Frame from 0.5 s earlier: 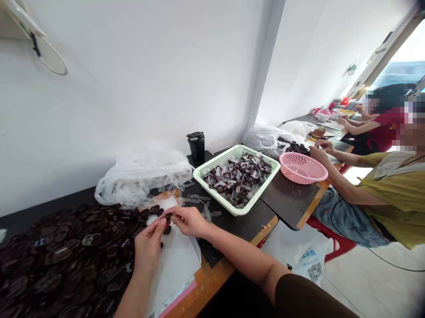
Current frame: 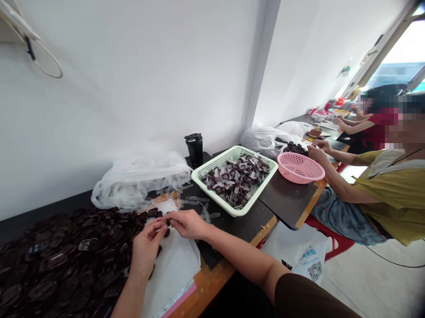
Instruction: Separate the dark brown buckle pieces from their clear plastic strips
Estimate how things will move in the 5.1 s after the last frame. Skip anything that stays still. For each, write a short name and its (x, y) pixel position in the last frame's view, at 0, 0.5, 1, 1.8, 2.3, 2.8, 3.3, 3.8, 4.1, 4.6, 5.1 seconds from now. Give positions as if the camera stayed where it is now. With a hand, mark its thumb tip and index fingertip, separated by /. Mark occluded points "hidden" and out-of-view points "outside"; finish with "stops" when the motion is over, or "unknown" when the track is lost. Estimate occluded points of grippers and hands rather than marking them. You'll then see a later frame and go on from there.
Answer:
right hand: (173, 224)/(162, 221) (167, 230)/(165, 226) (167, 224)/(170, 223) (172, 220)/(173, 220) (173, 218)/(173, 220) (173, 220)/(175, 225) (172, 224)/(175, 229) (174, 219)/(170, 220) (172, 222)/(175, 226) stops

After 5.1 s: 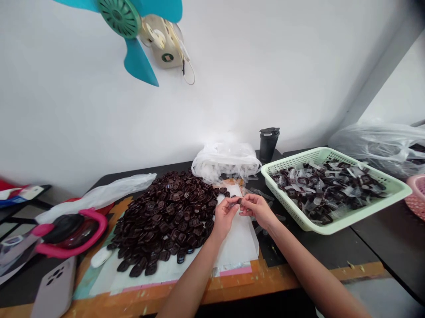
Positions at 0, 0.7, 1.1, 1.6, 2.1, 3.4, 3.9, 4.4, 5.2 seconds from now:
dark brown buckle piece: hidden hidden hidden hidden hidden (230, 211) (231, 211) (229, 201) (229, 197)
left hand: (240, 206)/(239, 200) (239, 205)/(239, 201) (240, 205)/(238, 203) (241, 204)/(238, 204) (240, 204)/(237, 204) (227, 198)/(228, 201) (236, 214)/(237, 208) (229, 197)/(230, 195) (230, 197)/(228, 191)
right hand: (242, 202)/(244, 205) (241, 202)/(245, 206) (241, 202)/(246, 205) (241, 202)/(246, 204) (241, 200)/(246, 204) (237, 209)/(237, 208) (249, 196)/(245, 193) (247, 203)/(244, 204) (286, 177)/(284, 177)

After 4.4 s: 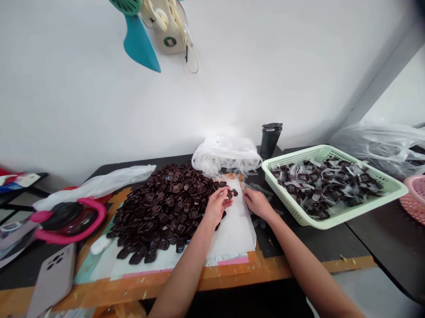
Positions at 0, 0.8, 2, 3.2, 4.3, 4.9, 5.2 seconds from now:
left hand: (228, 190)/(230, 188) (230, 190)/(228, 185) (231, 192)/(233, 188) (239, 200)/(237, 193) (235, 196)/(235, 193) (234, 199)/(236, 199) (233, 198)/(234, 200)
right hand: (246, 197)/(243, 198) (287, 172)/(286, 172) (243, 191)/(240, 196) (241, 193)/(243, 202) (240, 195)/(238, 198) (238, 199)/(238, 198) (237, 199)/(234, 194)

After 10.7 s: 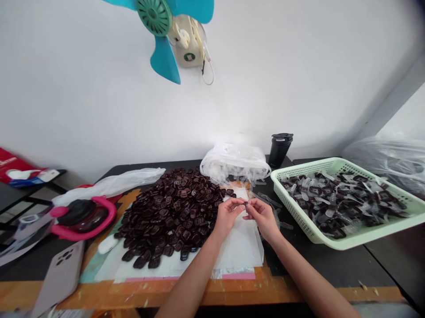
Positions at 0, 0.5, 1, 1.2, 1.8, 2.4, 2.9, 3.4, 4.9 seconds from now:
right hand: (247, 206)/(246, 207) (248, 205)/(248, 205) (248, 205)/(247, 206) (248, 206)/(247, 207) (248, 207)/(248, 207) (248, 207)/(249, 202) (247, 211)/(242, 205) (247, 211)/(245, 206) (251, 205)/(253, 198)

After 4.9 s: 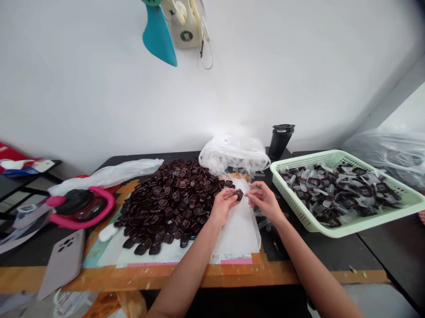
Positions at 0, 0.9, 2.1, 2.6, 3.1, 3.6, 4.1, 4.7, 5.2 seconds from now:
dark brown buckle piece: (238, 194) (239, 193) (246, 194) (246, 197) stops
left hand: (239, 196)/(236, 192) (240, 194)/(238, 192) (244, 198)/(245, 197) (246, 198)/(245, 196) (246, 199)/(247, 198) (247, 200)/(244, 198) (249, 202)/(248, 193) stops
right hand: (250, 195)/(252, 188) (245, 196)/(245, 201) (250, 194)/(253, 199) stops

